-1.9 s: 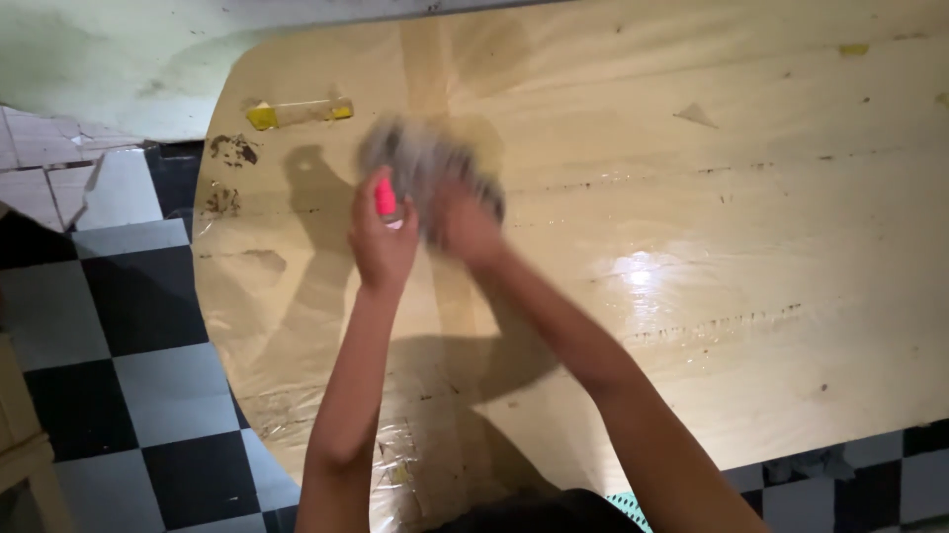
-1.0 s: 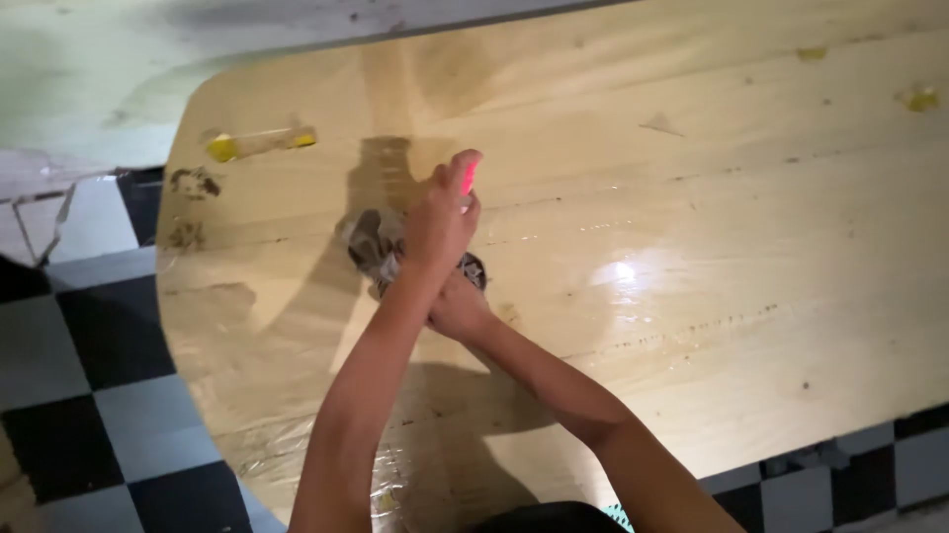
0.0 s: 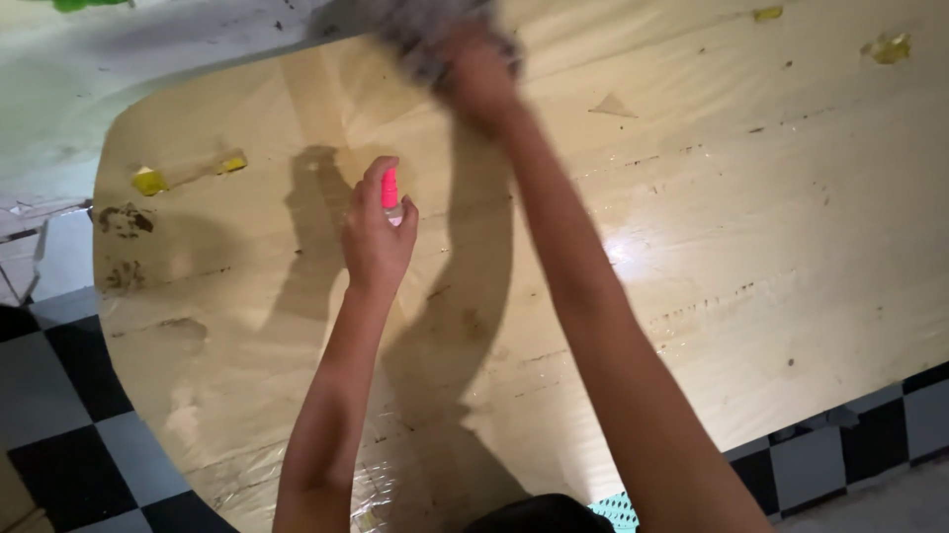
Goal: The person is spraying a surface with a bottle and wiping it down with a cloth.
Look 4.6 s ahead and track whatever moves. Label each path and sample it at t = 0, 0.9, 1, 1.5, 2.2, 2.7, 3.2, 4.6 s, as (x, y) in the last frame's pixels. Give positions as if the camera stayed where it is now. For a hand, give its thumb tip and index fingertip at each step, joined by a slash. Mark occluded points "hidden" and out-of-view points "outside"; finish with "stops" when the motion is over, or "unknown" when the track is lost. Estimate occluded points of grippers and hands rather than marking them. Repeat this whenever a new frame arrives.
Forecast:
small spray bottle with pink top: (391, 198) (521, 253) (514, 254) (492, 292) (564, 342) (554, 366) (543, 402) (576, 451)
grey patterned wiping cloth: (445, 33) (579, 190) (546, 306) (587, 163) (771, 235) (567, 387) (548, 326) (748, 350)
left hand: (406, 198)/(388, 156) (535, 246)/(529, 219) (528, 247)/(521, 218) (508, 282)/(494, 256) (571, 339)/(575, 315) (563, 358)/(563, 335) (551, 393)/(554, 375) (580, 451)/(588, 429)
right hand: (457, 81)/(450, 51) (571, 244)/(570, 210) (548, 318)/(535, 288) (575, 210)/(572, 185) (737, 268)/(752, 234) (581, 408)/(565, 385) (560, 352)/(555, 326) (701, 380)/(715, 353)

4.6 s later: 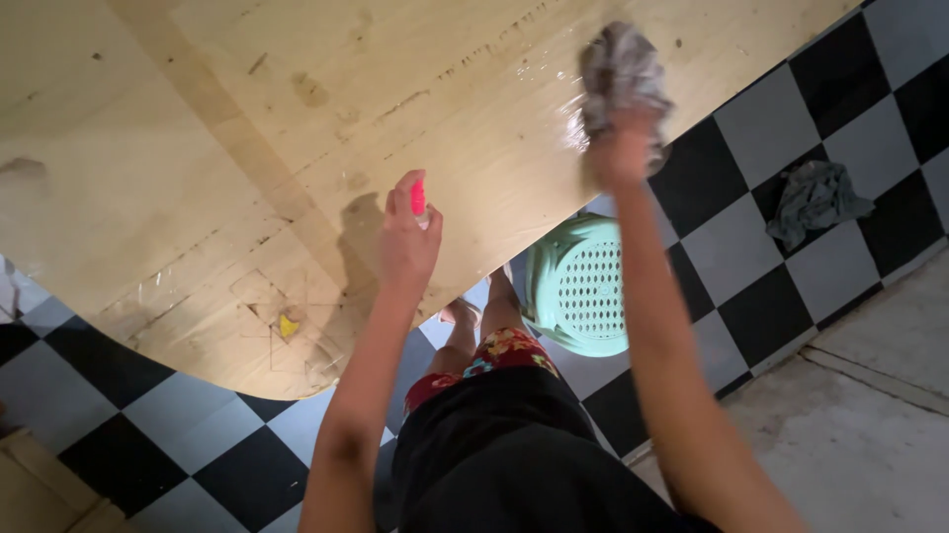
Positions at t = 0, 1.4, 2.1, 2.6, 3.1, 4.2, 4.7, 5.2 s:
small spray bottle with pink top: (420, 206) (492, 178) (531, 139) (509, 90) (510, 22) outside outside outside
grey patterned wiping cloth: (624, 95) (536, 199) (506, 254) (644, 10) (542, 207) (583, 48) outside (521, 43)
left hand: (429, 210)/(416, 174) (498, 179)/(501, 142) (534, 143)/(538, 101) (515, 96)/(514, 50) (517, 30)/outside outside outside outside
right hand: (596, 151)/(594, 112) (556, 232)/(549, 206) (521, 286)/(505, 264) (629, 69)/(644, 28) (564, 243)/(553, 222) (587, 92)/(574, 48) outside (535, 61)/(513, 48)

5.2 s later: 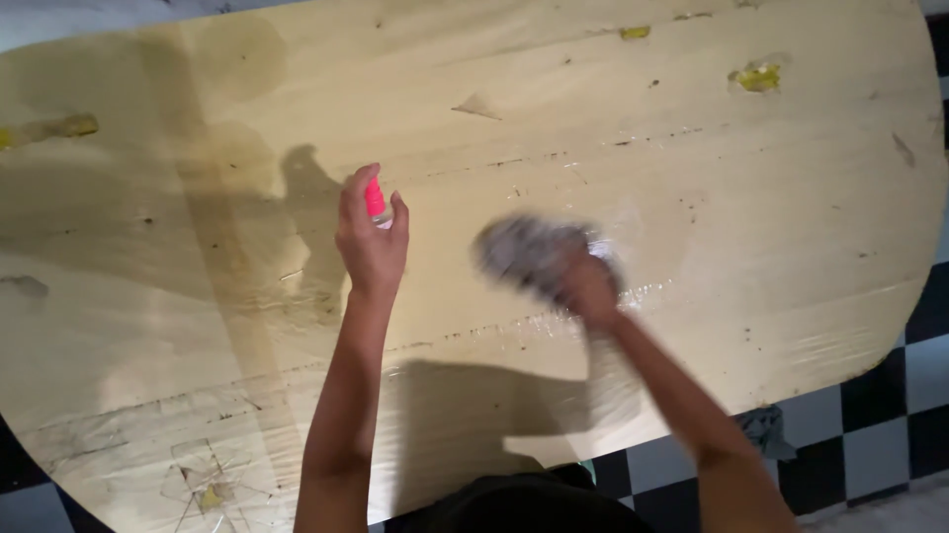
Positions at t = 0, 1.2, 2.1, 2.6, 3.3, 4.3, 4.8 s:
small spray bottle with pink top: (377, 206) (435, 139) (359, 155) (431, 168) (537, 173) (569, 140) (550, 147)
grey patterned wiping cloth: (546, 259) (641, 32) (527, 9) (486, 148) (681, 114) (765, 58) (524, 269)
left hand: (394, 197)/(370, 169) (447, 140)/(428, 100) (379, 142)/(347, 113) (442, 164)/(425, 128) (547, 175)/(550, 134) (575, 145)/(576, 111) (563, 140)/(558, 104)
right hand: (551, 280)/(538, 260) (621, 56)/(630, 11) (511, 39)/(516, 8) (491, 194)/(499, 153) (652, 160)/(670, 116) (741, 74)/(763, 34) (529, 282)/(526, 248)

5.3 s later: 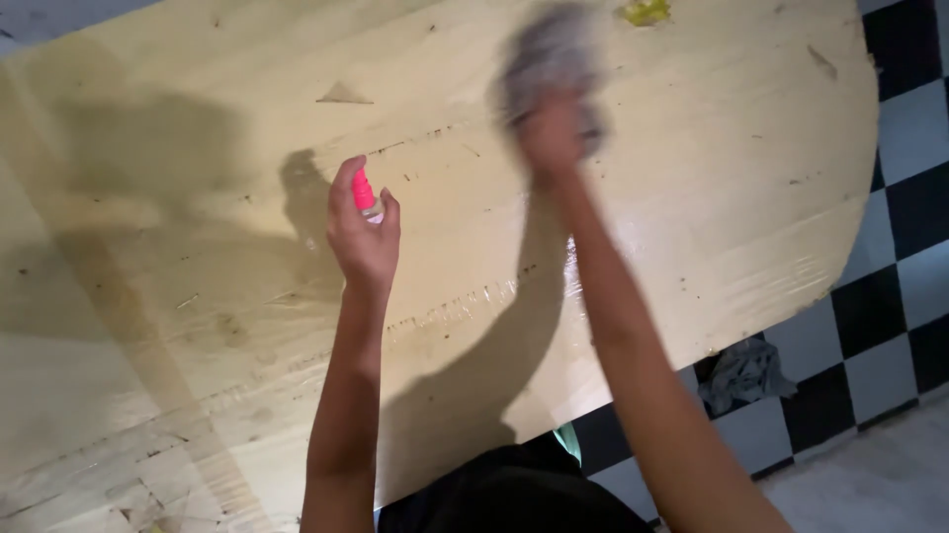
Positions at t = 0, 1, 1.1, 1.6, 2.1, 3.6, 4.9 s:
small spray bottle with pink top: (366, 200) (474, 281) (473, 283) (431, 305) (439, 318) (521, 317) (600, 270)
grey patterned wiping cloth: (550, 80) (620, 178) (526, 219) (607, 239) (521, 376) (523, 372) (636, 111)
left hand: (383, 189)/(355, 158) (488, 281)/(482, 255) (487, 282)/(480, 254) (449, 298)/(437, 272) (457, 311)/(446, 286) (532, 317)/(532, 287) (610, 265)/(603, 242)
right hand: (529, 117)/(545, 78) (593, 209)/(612, 179) (516, 254)/(525, 223) (587, 272)/(593, 238) (533, 391)/(524, 368) (536, 405)/(526, 379) (622, 157)/(622, 132)

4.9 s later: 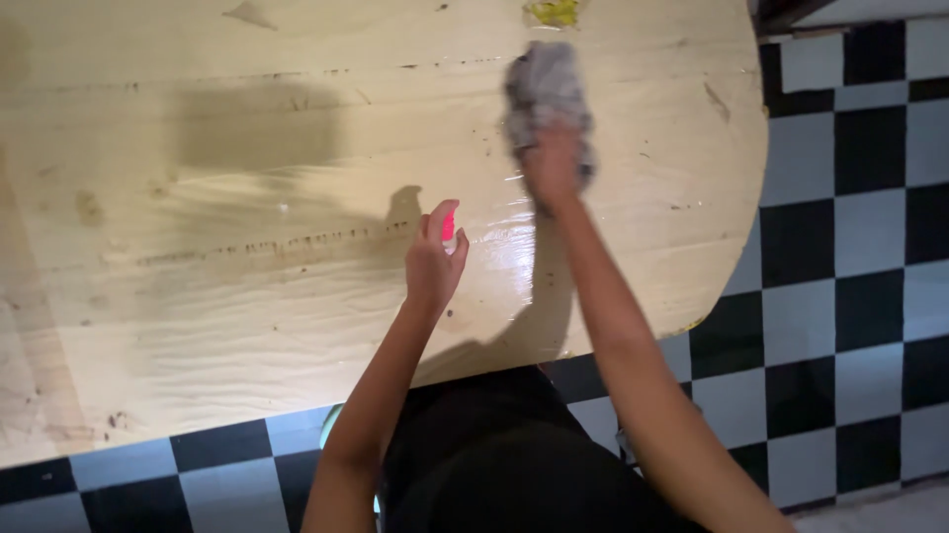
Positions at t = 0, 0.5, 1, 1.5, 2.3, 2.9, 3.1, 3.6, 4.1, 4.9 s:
small spray bottle with pink top: (448, 232) (408, 223) (423, 147) (409, 121) (351, 71) outside outside outside (314, 23) (331, 51)
grey patterned wiping cloth: (549, 116) (540, 249) (426, 211) (552, 94) outside (292, 43) outside outside outside outside
left hand: (461, 232)/(453, 204) (423, 218)/(408, 189) (432, 151)/(424, 109) (421, 124)/(411, 85) (369, 73)/(349, 32) outside outside outside (331, 21)/outside (349, 48)/(329, 7)
right hand: (530, 157)/(536, 133) (547, 272)/(536, 234) (433, 231)/(438, 196) (538, 135)/(541, 94) (465, 23)/outside (310, 91)/(301, 66) (410, 4)/outside outside outside outside

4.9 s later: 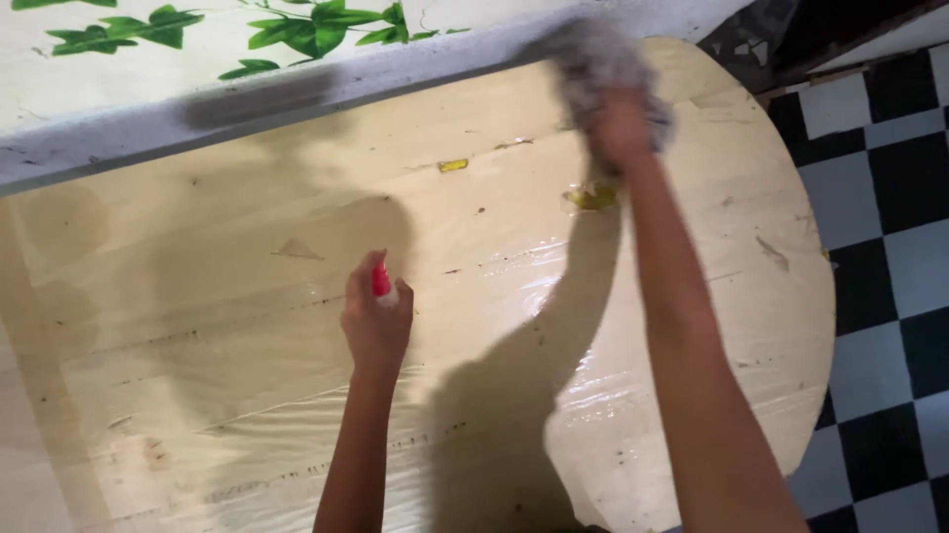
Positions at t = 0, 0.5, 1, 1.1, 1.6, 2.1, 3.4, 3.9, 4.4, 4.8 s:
small spray bottle with pink top: (383, 289) (460, 322) (486, 365) (492, 360) (491, 382) (467, 417) (601, 446) (594, 421) (584, 437) (607, 416)
grey patterned wiping cloth: (608, 89) (589, 253) (650, 277) (626, 227) (547, 388) (516, 291) (717, 400) (619, 339) (758, 307) (626, 447)
left hand: (398, 279)/(378, 252) (468, 320)/(462, 289) (494, 365)/(493, 335) (496, 363)/(496, 335) (498, 378)/(496, 354) (474, 410)/(470, 392) (604, 455)/(618, 429) (603, 423)/(601, 399) (594, 427)/(583, 409) (613, 416)/(608, 391)
right hand: (585, 116)/(594, 77) (568, 288)/(572, 264) (617, 306)/(619, 269) (596, 261)/(599, 228) (563, 432)/(536, 420) (509, 324)/(505, 306) (701, 437)/(703, 402) (613, 382)/(614, 361) (740, 344)/(735, 318) (635, 484)/(614, 467)

